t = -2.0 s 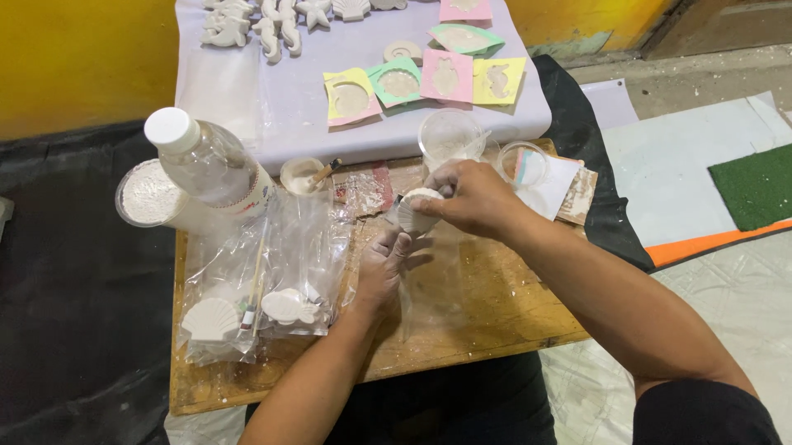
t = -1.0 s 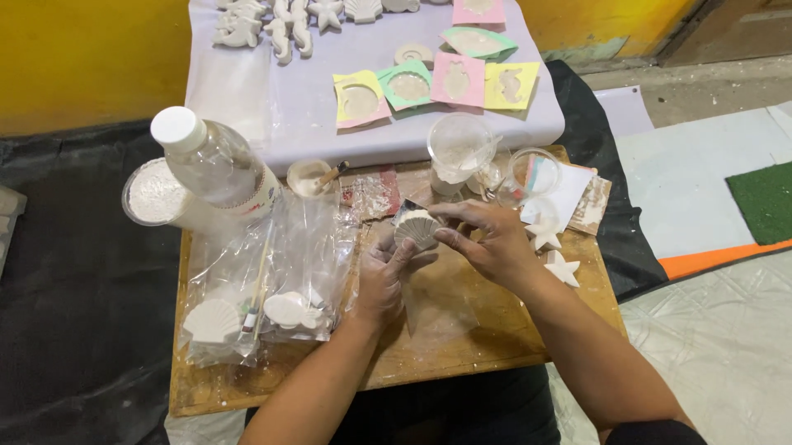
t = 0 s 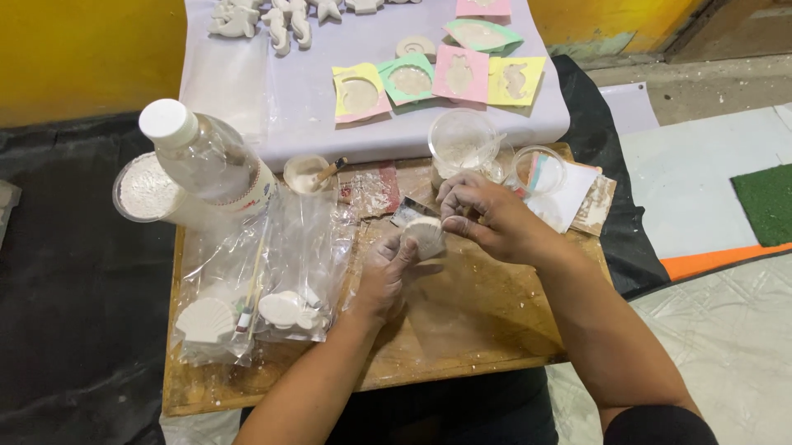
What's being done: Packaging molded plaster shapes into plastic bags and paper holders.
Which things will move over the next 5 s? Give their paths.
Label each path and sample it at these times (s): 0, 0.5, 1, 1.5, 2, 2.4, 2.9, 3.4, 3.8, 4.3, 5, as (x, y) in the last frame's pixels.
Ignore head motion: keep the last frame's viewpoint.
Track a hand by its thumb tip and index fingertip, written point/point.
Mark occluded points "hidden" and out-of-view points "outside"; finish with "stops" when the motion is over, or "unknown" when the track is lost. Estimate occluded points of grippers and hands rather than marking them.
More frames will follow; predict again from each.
white plaster scallop shell: (423, 237) (426, 246) (425, 239) (428, 245) (435, 245) (441, 245) (432, 243) (431, 245) (441, 245) (430, 238) (432, 258)
clear plastic bag: (433, 282) (437, 280) (437, 273) (434, 263) (438, 239) (449, 226) (447, 220) (451, 217) (457, 208) (461, 216) (456, 223)
left hand: (413, 236)/(424, 227) (422, 244)/(428, 230) (437, 254)/(425, 243) (443, 263)/(436, 247) (445, 270)/(445, 253) (445, 271)/(447, 257) (438, 272)/(439, 255) (434, 263)/(440, 260) (418, 250)/(444, 254) (413, 241)/(426, 229) (404, 240)/(419, 246)
right hand: (439, 219)/(452, 221) (434, 214)/(440, 218) (424, 240)/(429, 208) (414, 224)/(423, 224) (416, 198)/(424, 202) (425, 173)/(437, 175) (464, 236)/(458, 212) (436, 237)/(434, 234) (436, 205)/(464, 231) (437, 239)/(466, 240) (433, 235)/(439, 241)

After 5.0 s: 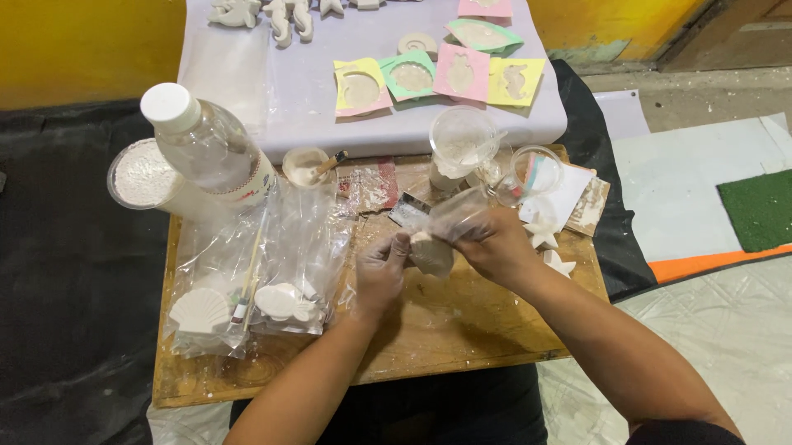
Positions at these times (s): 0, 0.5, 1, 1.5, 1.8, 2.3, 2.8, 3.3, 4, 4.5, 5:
white plaster scallop shell: (431, 253) (414, 239) (412, 244) (402, 243) (402, 243) (403, 244) (402, 245) (402, 245) (404, 246) (402, 242) (400, 239)
clear plastic bag: (455, 220) (444, 196) (449, 212) (457, 213) (457, 213) (461, 217) (462, 217) (460, 216) (464, 216) (462, 213) (456, 211)
left hand: (403, 235)/(417, 242) (408, 239)/(413, 235) (403, 232)/(398, 228) (395, 234)/(396, 233) (394, 233)/(398, 230) (396, 233)/(402, 232) (395, 234)/(403, 234) (395, 234)/(403, 233) (395, 234)/(406, 232) (394, 232)/(402, 231) (389, 227)/(398, 225)
right hand: (433, 231)/(439, 236) (436, 189)/(436, 199) (483, 167)/(501, 175) (520, 214)/(522, 181) (521, 225)/(529, 197) (518, 239)/(525, 206) (521, 230)/(525, 192) (520, 244)/(522, 204) (518, 244)/(533, 208) (532, 221)/(523, 184) (525, 178)/(530, 138)

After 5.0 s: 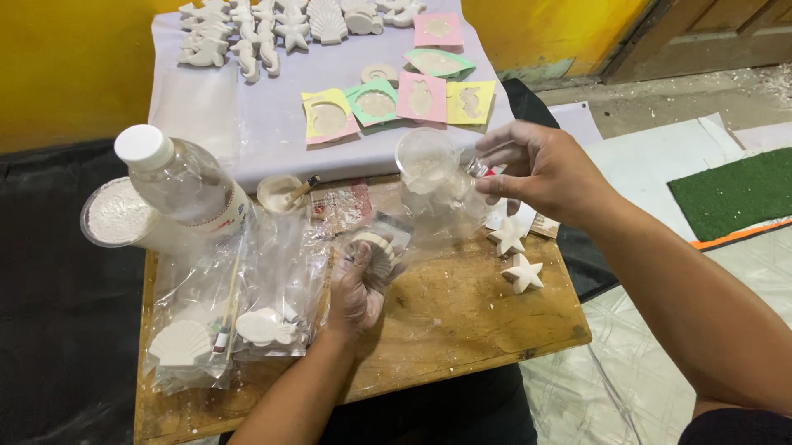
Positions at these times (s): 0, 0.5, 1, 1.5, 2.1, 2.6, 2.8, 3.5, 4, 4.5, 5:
white plaster scallop shell: (374, 255) (375, 255) (375, 254) (376, 259) (381, 265) (391, 273) (392, 277) (388, 281) stops
clear plastic bag: (424, 222) (421, 223) (411, 225) (413, 230) (414, 242) (414, 248) stops
small red paint pot: (484, 171) (461, 183) (423, 209) (419, 208) (412, 238) (403, 231) (394, 231) (387, 247) (389, 246) (380, 249) (375, 249)
left hand: (363, 244)/(371, 241) (359, 243)/(371, 243) (348, 242)/(374, 235) (350, 243)/(378, 238) (352, 242)/(373, 242) (379, 248)/(385, 252) (380, 254)/(396, 248) (393, 263)/(390, 243) (392, 258)/(390, 240) (387, 258)/(384, 247) (389, 257)/(384, 249)
right hand: (479, 187)/(479, 151) (450, 196)/(449, 183) (431, 213)/(432, 197) (426, 212)/(425, 197) (419, 238)/(411, 229) (414, 225)/(408, 219) (408, 221)/(399, 217) (407, 237)/(416, 246) (430, 232)/(416, 246) (429, 237)/(415, 247) (427, 240)/(421, 247)

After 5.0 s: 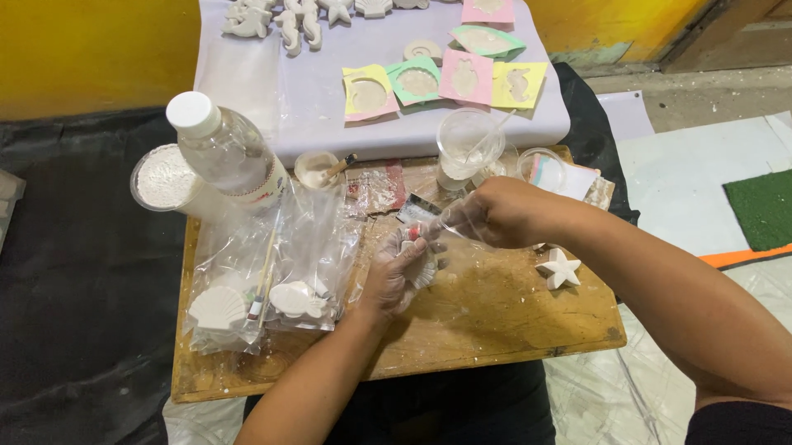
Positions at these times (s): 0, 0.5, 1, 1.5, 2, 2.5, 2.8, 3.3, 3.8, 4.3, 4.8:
white plaster scallop shell: (420, 266) (423, 265) (456, 263) (427, 256) (437, 240) (323, 277) (262, 297) (266, 290) stops
clear plastic bag: (445, 235) (447, 236) (472, 242) (437, 208) (449, 199) (341, 225) (277, 251) stops
small red paint pot: (412, 232) (411, 233) (432, 238) (388, 247) (340, 257) (290, 267) (227, 288) (233, 283) stops
left hand: (424, 242)/(420, 233) (416, 239)/(429, 230) (441, 248)/(436, 234) (409, 232)/(417, 235) (392, 228)/(403, 230) (392, 248)/(398, 240) (407, 222)/(421, 222) (409, 223)/(421, 223) (408, 227)/(419, 226) (409, 234)/(412, 233) (414, 229)/(416, 228)
right hand: (466, 227)/(458, 234) (469, 225)/(476, 238) (478, 215)/(470, 232) (465, 186)/(465, 144) (431, 215)/(434, 215) (317, 210)/(318, 219) (267, 229)/(268, 242) (253, 235)/(270, 214) (269, 266)/(259, 248) (295, 249)/(296, 248) (418, 209)/(416, 209)

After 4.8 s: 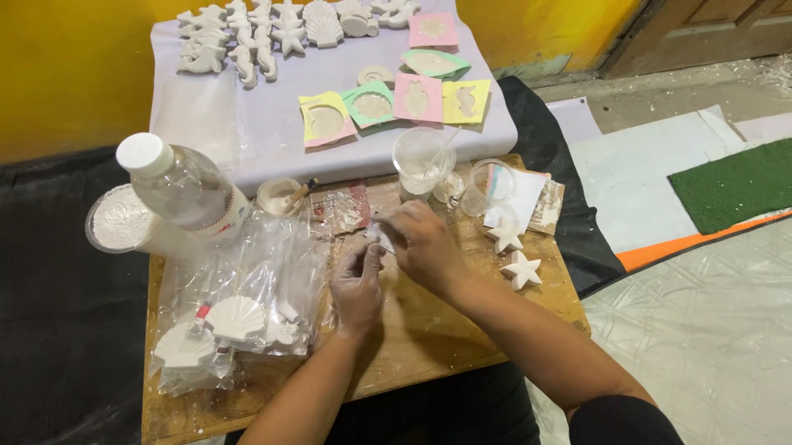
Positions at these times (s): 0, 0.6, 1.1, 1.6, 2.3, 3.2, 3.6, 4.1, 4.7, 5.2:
white paper square: (519, 198) (519, 198) (517, 197) (523, 188) (392, 245) (367, 246) (368, 245) (367, 245) (370, 248) (377, 248)
empty clear plastic cup: (489, 184) (489, 184) (489, 184) (489, 184) (489, 184) (505, 157) (491, 153) stops
yellow seahorse mold: (465, 101) (465, 101) (465, 101) (465, 101) (465, 101) (465, 101) (465, 101) (465, 101) (475, 100) (518, 83)
left hand: (379, 245)/(381, 244) (372, 248)/(382, 254) (373, 254)/(378, 252) (373, 258)/(382, 260) (381, 259)/(384, 263) (360, 250)/(367, 261) (359, 250)/(367, 257) (359, 248)/(364, 258) (362, 250)/(368, 265) (366, 252)/(367, 275)
right hand: (380, 226)/(378, 225) (521, 195)/(522, 191) (521, 199)/(539, 205) (534, 189)/(547, 206) (410, 241)/(412, 245) (506, 172)/(512, 169) (495, 166)/(493, 172) (503, 155)/(502, 128) (486, 87)/(490, 97) (555, 83)/(545, 91)

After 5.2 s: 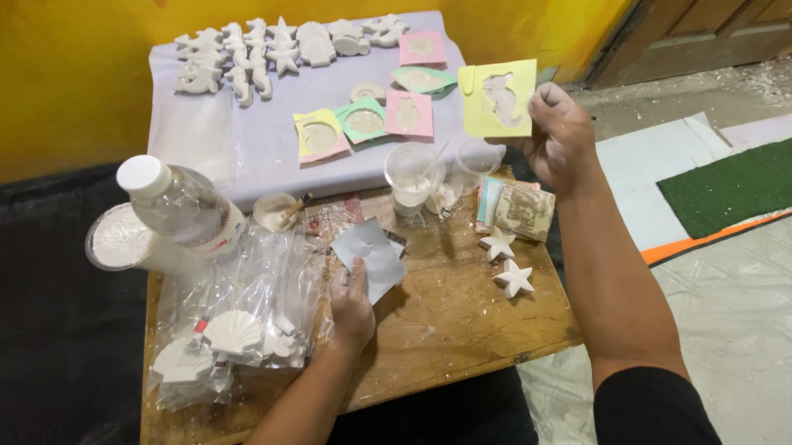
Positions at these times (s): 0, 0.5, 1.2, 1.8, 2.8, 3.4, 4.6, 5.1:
white paper square: (369, 258) (366, 256) (367, 255) (359, 258) (369, 261) (395, 270) (261, 148) (247, 154)
yellow seahorse mold: (499, 99) (442, 177) (417, 203) (389, 226) (362, 249) (382, 251) (252, 123) (249, 137)
left hand: (358, 263)/(360, 285) (339, 267)/(349, 265) (353, 259)/(366, 256) (346, 262)/(362, 253) (363, 261)/(365, 258) (400, 270)/(390, 263) (359, 253)/(366, 252) (358, 252)/(366, 249)
right hand: (533, 99)/(525, 106) (479, 173)/(478, 176) (448, 194)/(451, 197) (411, 216)/(419, 225) (394, 240)/(397, 230) (375, 254)/(383, 245) (235, 112)/(257, 110) (268, 101)/(254, 104)

